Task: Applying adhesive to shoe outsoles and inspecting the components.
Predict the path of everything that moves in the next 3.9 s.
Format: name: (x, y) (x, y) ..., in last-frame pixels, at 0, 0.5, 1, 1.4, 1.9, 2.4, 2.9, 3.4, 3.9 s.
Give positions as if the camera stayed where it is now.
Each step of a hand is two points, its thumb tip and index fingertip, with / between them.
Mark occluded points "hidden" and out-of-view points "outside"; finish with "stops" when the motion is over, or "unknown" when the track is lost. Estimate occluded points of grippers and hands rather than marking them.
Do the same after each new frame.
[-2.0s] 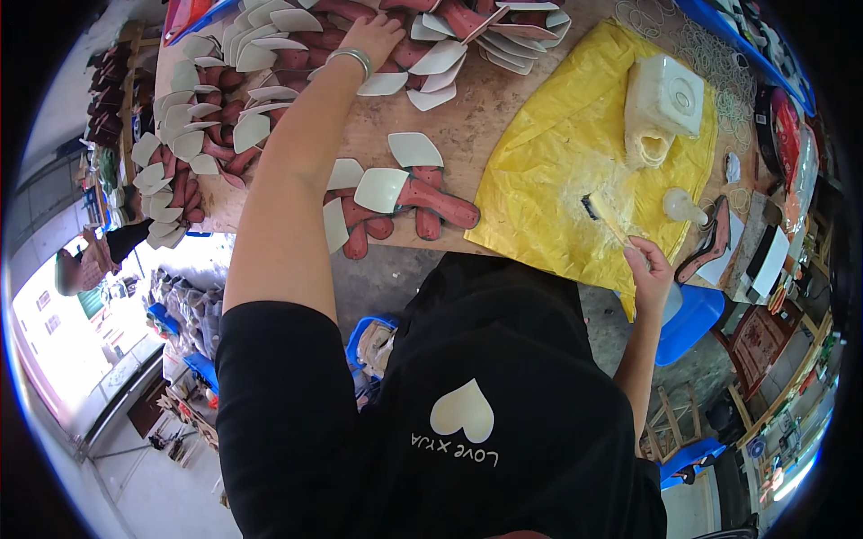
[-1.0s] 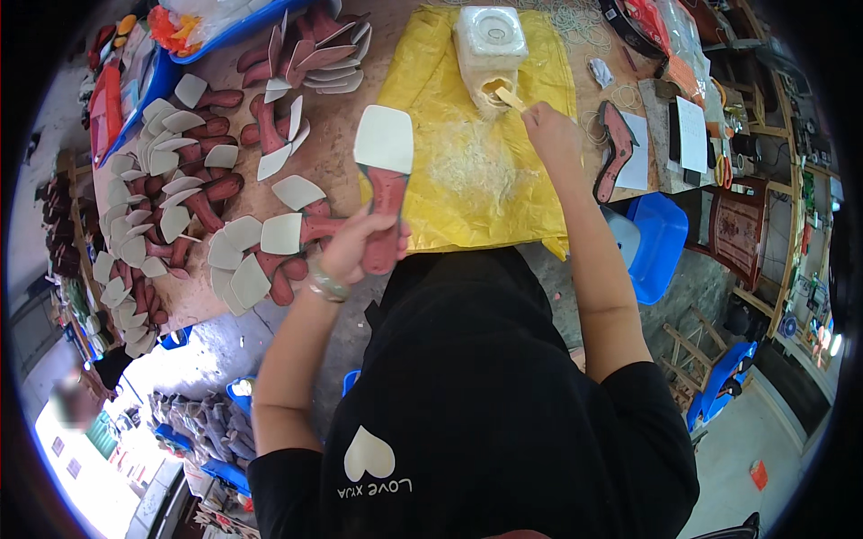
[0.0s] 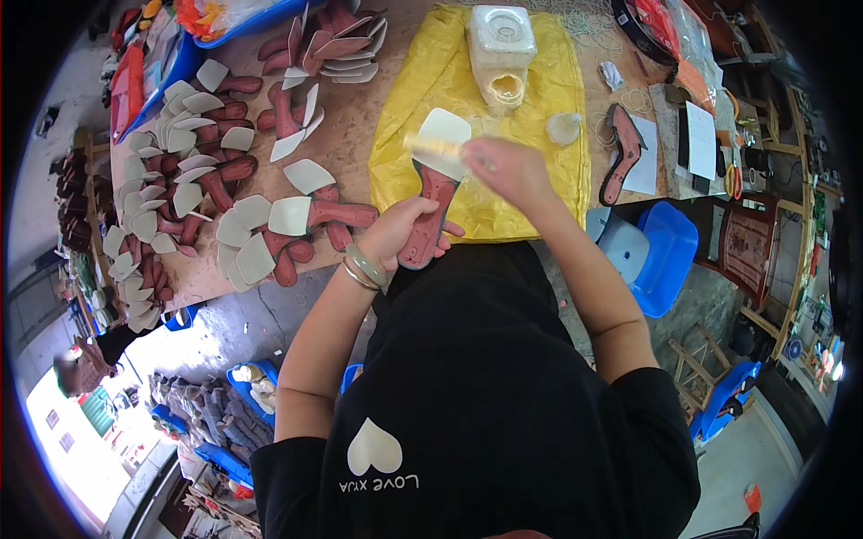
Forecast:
wooden glue brush: (449, 152) (524, 99) (478, 157) (493, 145) (428, 145) (499, 174) (492, 171) (509, 175) (525, 100)
red insole with white toe pad: (433, 183) (402, 147) (388, 148) (392, 157) (416, 186) (336, 201) (323, 197) stops
red insole with white toe pad: (285, 124) (285, 124) (285, 124) (285, 124) (285, 124) (285, 124) (285, 124) (291, 127) (335, 100)
left hand: (433, 201)/(448, 205) (398, 192)/(363, 157) (388, 188)/(361, 166) (382, 197)/(359, 170) (392, 210)/(383, 173) (349, 225)/(340, 220) (301, 190)/(298, 174) (287, 131)/(301, 113) (346, 124)/(338, 109)
right hand: (477, 151)/(481, 142) (534, 105)/(541, 107) (497, 174)/(503, 166) (511, 160)/(517, 152) (460, 139)/(460, 125) (521, 180)/(523, 172) (513, 176)/(514, 169) (527, 186)/(531, 179) (530, 107)/(540, 110)

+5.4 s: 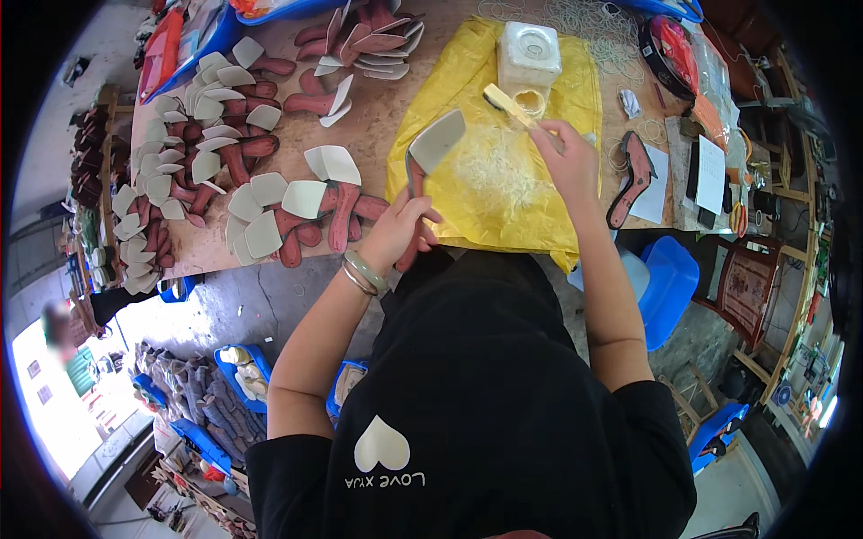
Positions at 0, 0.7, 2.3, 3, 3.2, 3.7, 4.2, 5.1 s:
wooden glue brush: (519, 115) (490, 148) (500, 178) (544, 125) (542, 112) (541, 140) (485, 164) (543, 111)
red insole with white toe pad: (419, 182) (389, 164) (332, 193) stops
red insole with white toe pad: (318, 101) (318, 101) (318, 101) (317, 93) (318, 105) (419, 148) (443, 176) (395, 143)
left hand: (427, 203)/(427, 194) (388, 203)/(358, 176) (339, 205)/(323, 204) (313, 110)/(314, 90) (331, 115)/(335, 94) (417, 172)/(430, 174) (433, 201)/(450, 201) (410, 191)/(373, 162)
right hand: (535, 136)/(542, 131) (510, 166)/(517, 158) (519, 187)/(522, 181) (551, 140)/(558, 142) (550, 121)/(557, 126) (546, 157)/(555, 160) (513, 168)/(518, 163) (552, 120)/(558, 122)

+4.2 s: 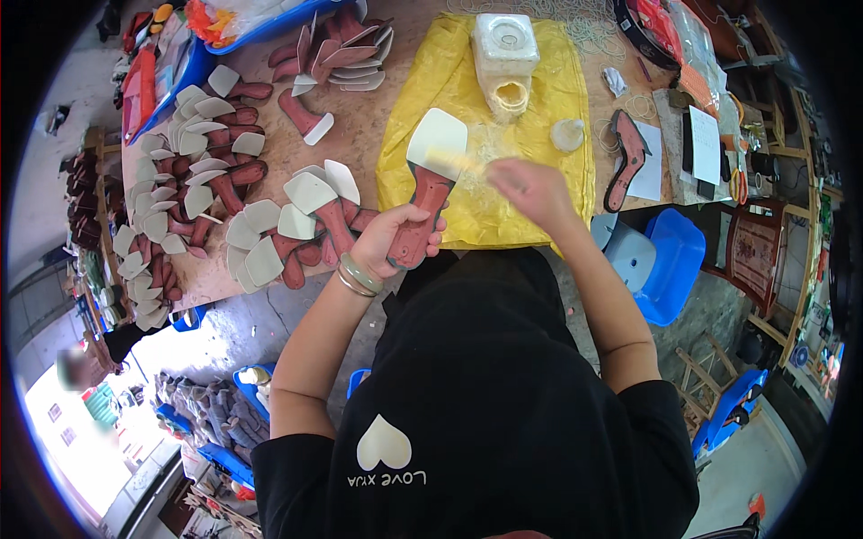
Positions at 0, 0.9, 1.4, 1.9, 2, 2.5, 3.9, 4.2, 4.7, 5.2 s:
wooden glue brush: (472, 166) (526, 101) (485, 152) (480, 132) (468, 136) (485, 153) (515, 132) (528, 108) (526, 129) (492, 143)
red insole with white toe pad: (430, 185) (379, 155) (390, 154) (414, 185) (421, 188) (389, 194) (319, 216) stops
red insole with white toe pad: (305, 119) (305, 119) (305, 119) (305, 119) (305, 119) (305, 119) (305, 122) (286, 138) (345, 110) (436, 184)
left hand: (423, 211)/(441, 208) (400, 203)/(359, 178) (392, 194)/(359, 168) (395, 220)/(377, 182) (397, 222)/(383, 183) (382, 232)/(356, 202) (296, 128)/(305, 110) (280, 126)/(289, 115) (345, 132)/(346, 112) (439, 212)/(447, 195)
right hand: (501, 167)/(505, 160) (536, 109)/(543, 111) (507, 169)/(511, 159) (506, 138)/(509, 128) (492, 142)/(495, 131) (509, 159)/(514, 152) (526, 149)/(536, 145) (534, 114)/(544, 117) (535, 147)/(543, 147) (514, 163)/(520, 152)

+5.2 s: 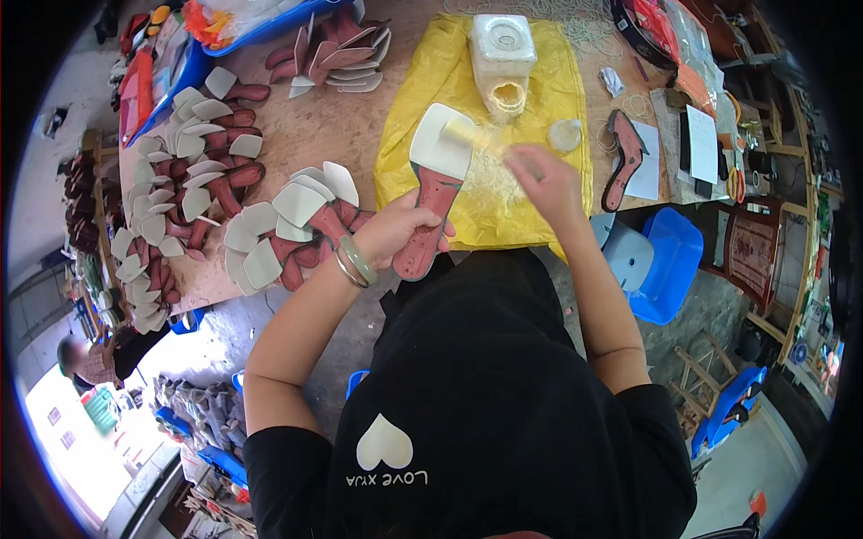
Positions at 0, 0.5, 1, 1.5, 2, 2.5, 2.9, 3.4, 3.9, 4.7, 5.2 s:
wooden glue brush: (489, 144) (448, 160) (517, 134) (495, 143) (419, 152) (449, 176) (448, 169) (463, 151) (465, 146) (496, 156) (538, 128)
red insole with white toe pad: (434, 186) (431, 197) (397, 158) (388, 162) (418, 198) (362, 178) (328, 212) (335, 219) (336, 225) (328, 225) (328, 225)
left hand: (437, 214)/(445, 197) (437, 224)/(444, 209) (400, 197)/(365, 164) (385, 203)/(353, 175) (387, 224)/(375, 179) (376, 214)/(345, 202) (344, 225)/(341, 224) (342, 227)/(348, 233) (356, 230)/(351, 233) (277, 90)/(274, 73) (282, 87)/(292, 58)
right hand: (512, 165)/(518, 154) (477, 171)/(480, 160) (535, 160)/(540, 149) (518, 162)/(524, 153) (455, 147)/(455, 132) (471, 191)/(476, 180) (470, 188)/(472, 175) (488, 171)/(490, 158) (485, 166)/(488, 155) (515, 175)/(519, 165) (544, 145)/(556, 144)

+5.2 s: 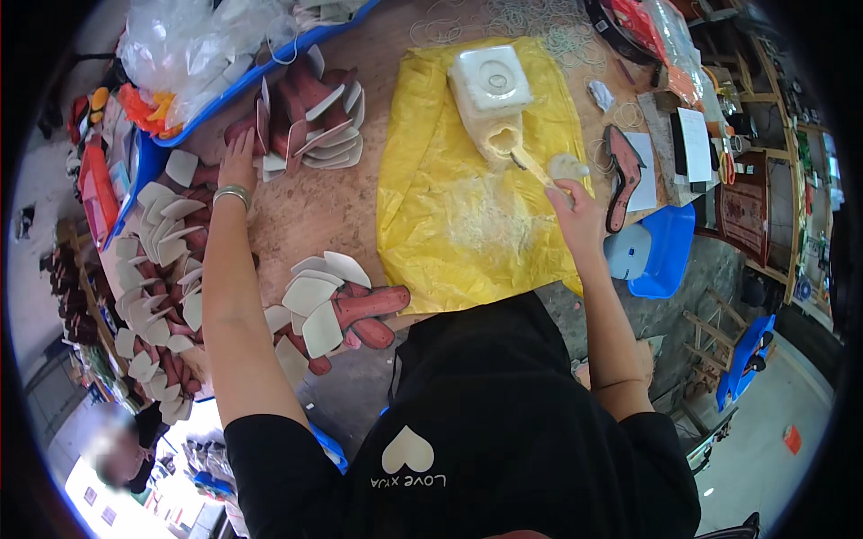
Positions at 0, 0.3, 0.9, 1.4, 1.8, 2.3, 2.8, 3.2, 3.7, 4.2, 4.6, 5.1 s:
wooden glue brush: (541, 174) (523, 153) (530, 184) (523, 230) (496, 267) (535, 161) (529, 170) (504, 257) (505, 251) (535, 220) (506, 241) (503, 225)
red insole with white toe pad: (251, 135) (248, 139) (413, 262) (461, 288) (481, 291) (416, 252) (411, 260) (414, 255) (448, 291) (410, 290) (351, 288) (352, 299)
left hand: (249, 163)/(252, 129) (246, 161)/(238, 139) (423, 286)/(430, 273) (469, 312)/(480, 297) (487, 317)/(498, 302) (436, 294)/(401, 266) (424, 296)/(388, 288) (426, 294)/(390, 281) (432, 323)/(412, 295) (416, 328)/(379, 310) (362, 309)/(349, 308) (265, 228)/(254, 218)
right hand: (551, 193)/(560, 187) (531, 168)/(539, 164) (547, 206)/(549, 201) (541, 249)/(543, 235) (528, 265)/(529, 250) (543, 170)/(551, 166) (539, 179)/(547, 178) (528, 272)/(528, 258) (533, 252)/(529, 229) (561, 223)/(561, 209) (531, 244)/(530, 234) (525, 231)/(526, 222)

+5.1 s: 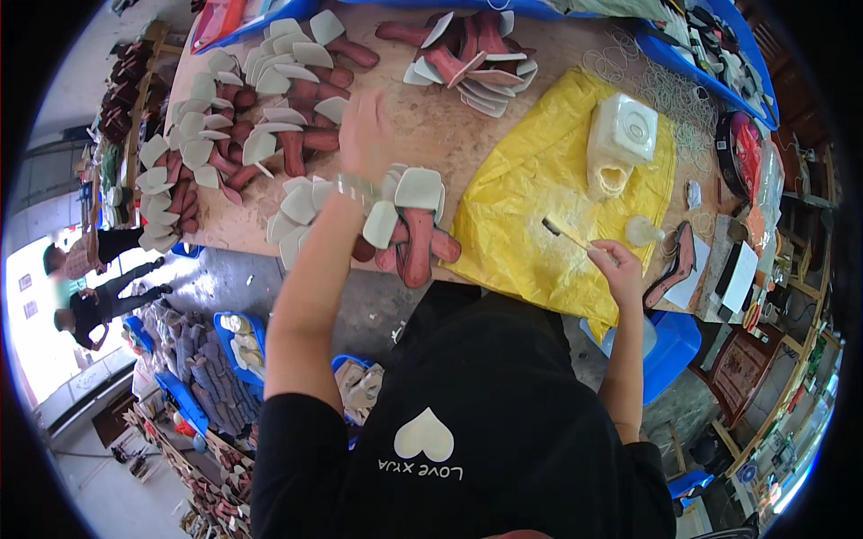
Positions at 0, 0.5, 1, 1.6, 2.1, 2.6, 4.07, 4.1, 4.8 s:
wooden glue brush: (576, 240) (580, 264) (615, 195) (594, 239) (624, 224) (621, 204) (581, 235) (579, 235) (579, 264)
red insole with white toe pad: (411, 32) (411, 41) (411, 76) (535, 243) (550, 262) (515, 202) (540, 261) (540, 262) (410, 231)
left hand: (390, 112)/(387, 97) (400, 55)/(400, 34) (391, 78)/(379, 58) (530, 257)/(537, 259) (543, 278)/(549, 285) (506, 239)/(492, 215) (504, 270)/(512, 231) (504, 272)/(511, 232) (418, 243)/(415, 237)
right hand: (591, 254)/(594, 249) (589, 278)/(594, 274) (618, 210)/(623, 212) (604, 262)/(608, 256) (615, 252)/(619, 245) (625, 217)/(628, 220) (610, 245)/(612, 229) (608, 246)/(610, 230) (598, 277)/(599, 270)

